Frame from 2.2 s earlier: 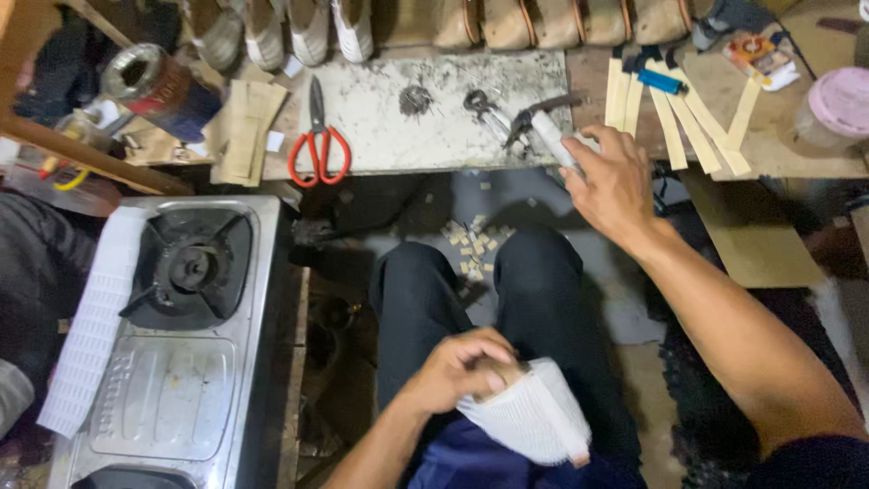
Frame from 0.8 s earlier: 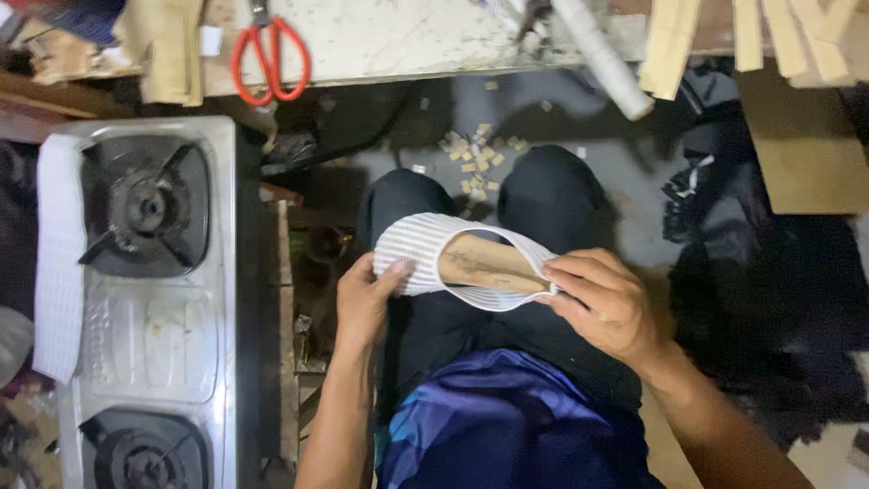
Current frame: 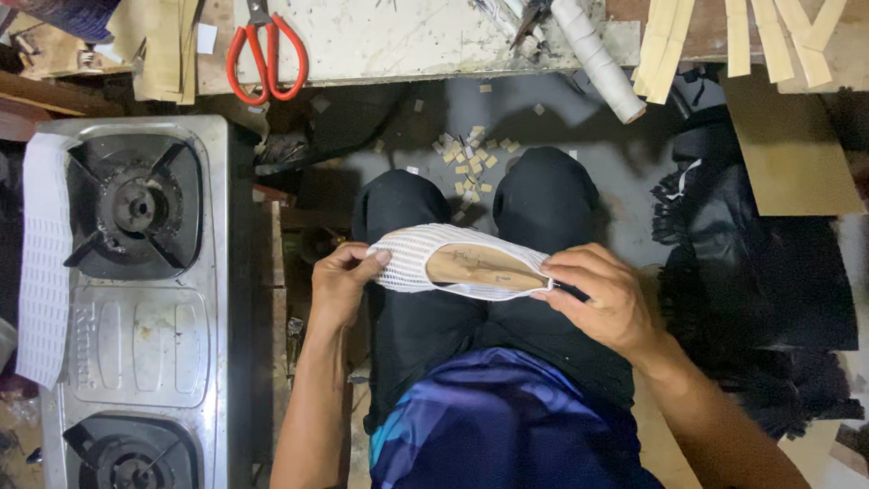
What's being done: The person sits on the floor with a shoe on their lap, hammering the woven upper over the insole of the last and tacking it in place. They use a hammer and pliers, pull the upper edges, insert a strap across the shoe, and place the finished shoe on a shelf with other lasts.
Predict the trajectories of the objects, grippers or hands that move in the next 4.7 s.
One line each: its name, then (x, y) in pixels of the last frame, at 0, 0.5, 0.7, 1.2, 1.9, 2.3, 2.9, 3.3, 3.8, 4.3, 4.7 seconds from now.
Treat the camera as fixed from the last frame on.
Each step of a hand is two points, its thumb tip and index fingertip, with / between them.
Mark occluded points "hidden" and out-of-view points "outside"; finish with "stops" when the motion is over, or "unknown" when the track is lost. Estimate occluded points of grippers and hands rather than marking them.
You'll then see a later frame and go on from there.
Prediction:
wooden shoe last with white woven upper: (462, 265) (465, 263) (474, 256) (501, 260) (463, 304) (456, 291) (449, 281) (461, 282) (475, 296) (499, 317) (486, 321)
metal pliers with white wrapped handles: (505, 16) (505, 16) (505, 16) (505, 16) (505, 16) (505, 16) outside outside (529, 284) (566, 315) (526, 317)
left hand: (385, 256)/(382, 257) (364, 262)/(361, 269) (372, 260)/(371, 266) (418, 289)/(419, 295) (451, 275)/(450, 238) (444, 259)/(442, 232) (442, 250)/(437, 220) (453, 250)/(448, 219) (475, 266)/(468, 233) (509, 296)/(502, 258) (492, 300)/(494, 261)
right hand: (540, 298)/(545, 271) (562, 292)/(565, 261) (571, 262)/(572, 230) (471, 316)/(465, 290) (463, 282)/(459, 249) (475, 213)/(475, 193) outside outside (536, 290)/(510, 275) (552, 316)/(564, 331) (521, 315)/(530, 310)

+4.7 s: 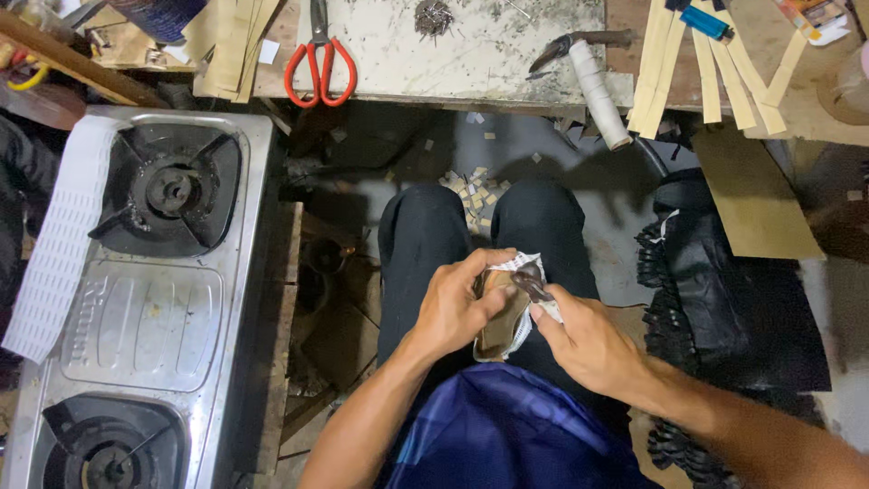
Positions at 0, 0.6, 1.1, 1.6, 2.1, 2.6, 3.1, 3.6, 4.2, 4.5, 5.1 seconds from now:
wooden shoe last with white woven upper: (502, 310) (502, 316) (497, 308) (490, 297) (474, 262) (476, 261) (452, 301) (494, 344) (496, 356) (499, 360) (502, 233)
metal pliers with white wrapped handles: (543, 299) (541, 304) (522, 288) (515, 302) (564, 389) (564, 389) (564, 389) (564, 389) (564, 389) (564, 389) (544, 387)
left hand: (509, 291)/(513, 255) (506, 270)/(507, 266) (486, 292)/(498, 252) (474, 281)/(480, 243) (432, 235)/(419, 197) (399, 254)/(428, 228) (418, 284)/(425, 252) (458, 328)/(466, 290) (450, 316)/(454, 317) (453, 319)/(532, 314) (495, 265)/(470, 224)
right hand: (534, 307)/(540, 307) (536, 316)/(550, 321) (513, 298)/(526, 296) (520, 330)/(528, 330) (576, 315)/(566, 300) (526, 307)/(547, 273) (523, 394)/(517, 325) (528, 325)/(527, 310) (545, 326)/(541, 324) (550, 327)/(546, 323) (546, 396)/(557, 368)

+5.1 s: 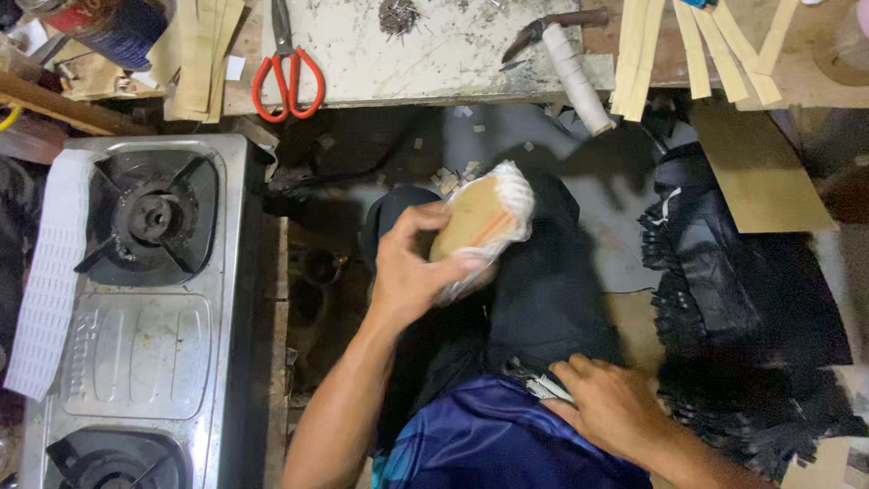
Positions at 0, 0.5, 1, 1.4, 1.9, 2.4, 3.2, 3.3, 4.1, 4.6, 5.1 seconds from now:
wooden shoe last with white woven upper: (482, 231) (477, 255) (466, 269) (461, 273) (469, 272) (468, 270) (469, 264) (467, 268) (466, 262) (470, 256) (467, 254)
metal pliers with white wrapped handles: (543, 386) (580, 304) (554, 265) (560, 254) (566, 260) (563, 244) (542, 265) (555, 273) (553, 252) (546, 252) (555, 255)
left hand: (475, 266)/(449, 224) (512, 277)/(500, 245) (504, 281)/(502, 259) (512, 283)/(503, 263) (509, 278)/(507, 255) (514, 278)/(509, 258) (503, 276)/(509, 249) (504, 280)/(510, 251) (505, 274)/(509, 248) (495, 277)/(502, 258) (495, 276)/(498, 255)
right hand: (547, 395)/(557, 364) (573, 339)/(570, 303) (559, 279)/(549, 274) (567, 260)/(570, 267) (569, 269)/(563, 269) (564, 252)/(581, 264) (551, 286)/(557, 279) (555, 289)/(556, 289) (551, 271)/(547, 268) (561, 279)/(563, 271) (548, 263)/(549, 280)

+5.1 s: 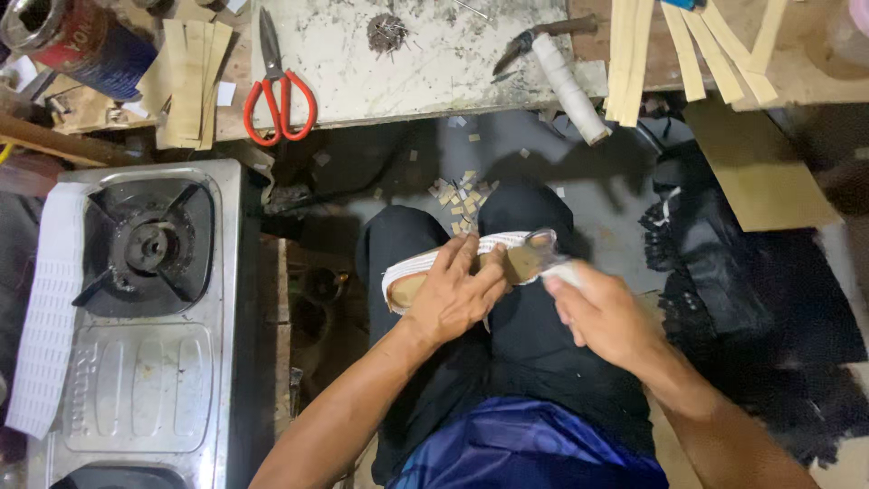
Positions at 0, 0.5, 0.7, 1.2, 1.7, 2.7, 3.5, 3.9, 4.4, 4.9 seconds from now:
wooden shoe last with white woven upper: (468, 269) (472, 266) (471, 269) (472, 228) (467, 233) (468, 237) (478, 233) (484, 239) (482, 238) (476, 239)
metal pliers with white wrapped handles: (559, 269) (581, 274) (569, 275) (556, 286) (459, 311) (471, 312) (472, 306) (489, 302) (493, 301) (507, 305)
left hand: (499, 291)/(500, 268) (509, 286)/(500, 265) (519, 286)/(516, 246) (436, 237)/(411, 205) (412, 285)/(403, 260) (428, 303)/(423, 286) (438, 284)/(441, 255) (443, 299)/(448, 263) (437, 293)/(442, 262) (437, 284)/(435, 256)
right hand: (553, 276)/(554, 293) (551, 270)/(547, 284) (553, 286)/(547, 292) (549, 296)/(535, 278) (458, 321)/(447, 309) (472, 330)/(465, 293) (481, 327)/(475, 289) (500, 318)/(483, 282) (499, 311)/(492, 285) (485, 309)/(479, 292)

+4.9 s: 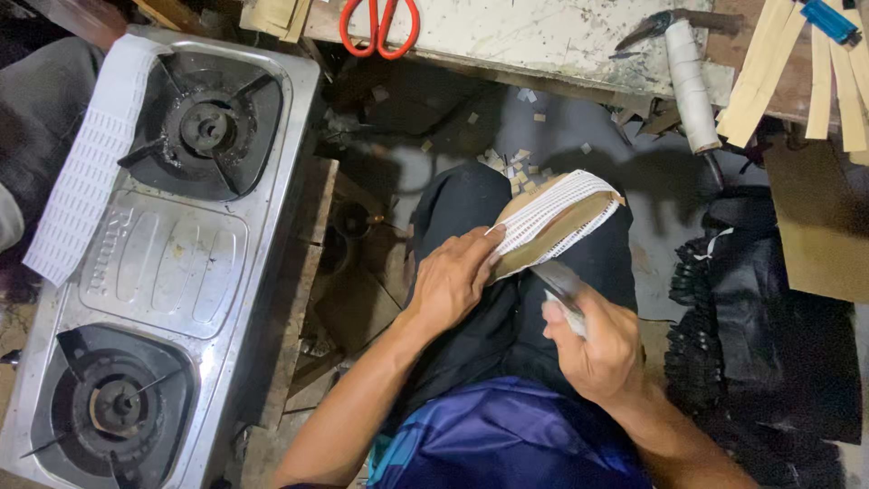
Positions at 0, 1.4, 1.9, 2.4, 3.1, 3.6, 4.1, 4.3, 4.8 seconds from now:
wooden shoe last with white woven upper: (546, 227) (523, 256) (485, 254) (520, 282) (555, 300) (564, 314) (566, 315) (561, 311) (554, 312)
metal pliers with white wrapped handles: (568, 303) (597, 357) (581, 276) (576, 302) (619, 287) (620, 274) (621, 276) (618, 275) (617, 290)
left hand: (489, 260)/(498, 232) (461, 240)/(476, 213) (424, 202)/(475, 191) (485, 251)/(512, 215) (577, 280)/(570, 222) (591, 298)/(585, 231) (595, 301)/(588, 234) (590, 296)/(584, 230) (583, 271)/(587, 233)
right hand: (543, 300)/(541, 282) (583, 342)/(599, 319) (516, 214)/(505, 199) (544, 255)/(533, 252) (615, 307)/(604, 291) (654, 300)/(632, 269) (652, 298)/(643, 276) (648, 300)/(625, 263) (628, 312)/(622, 269)

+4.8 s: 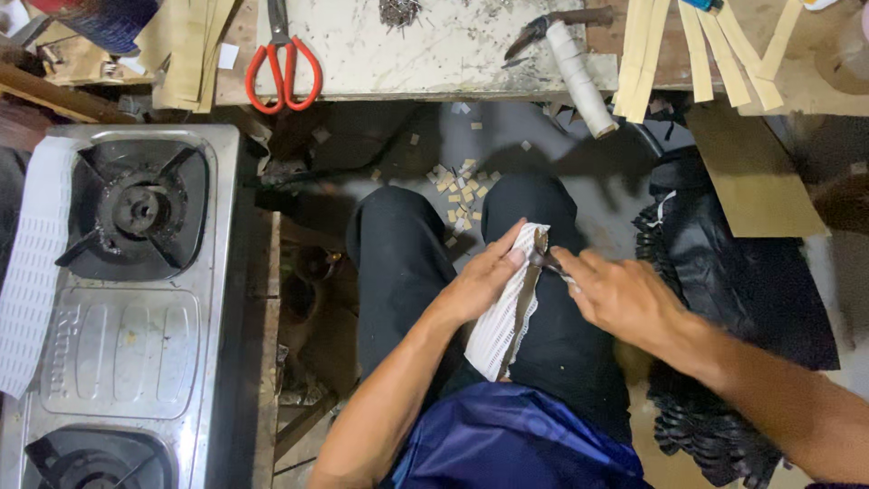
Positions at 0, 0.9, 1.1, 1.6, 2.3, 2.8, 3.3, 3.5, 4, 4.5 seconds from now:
wooden shoe last with white woven upper: (508, 303) (508, 304) (507, 305) (507, 307) (507, 309) (510, 317) (494, 319) (490, 319) (483, 315) (494, 327)
metal pliers with white wrapped handles: (559, 269) (555, 263) (562, 275) (559, 269) (556, 275) (555, 289) (536, 291) (510, 293) (513, 301) (553, 323)
left hand: (523, 259)/(523, 222) (525, 256)/(521, 220) (528, 253)/(524, 220) (530, 254)/(527, 220) (527, 251)/(532, 228) (531, 253)/(535, 232) (485, 267)/(496, 245) (463, 255)/(492, 243) (455, 252)/(487, 244) (469, 275)/(498, 260)
right hand: (574, 288)/(559, 248) (584, 290)/(561, 241) (569, 291)/(559, 255) (573, 291)/(566, 245) (563, 299)/(564, 251) (559, 316)/(565, 266) (530, 312)/(535, 299) (517, 310)/(532, 305) (519, 320)/(525, 316) (551, 340)/(546, 351)

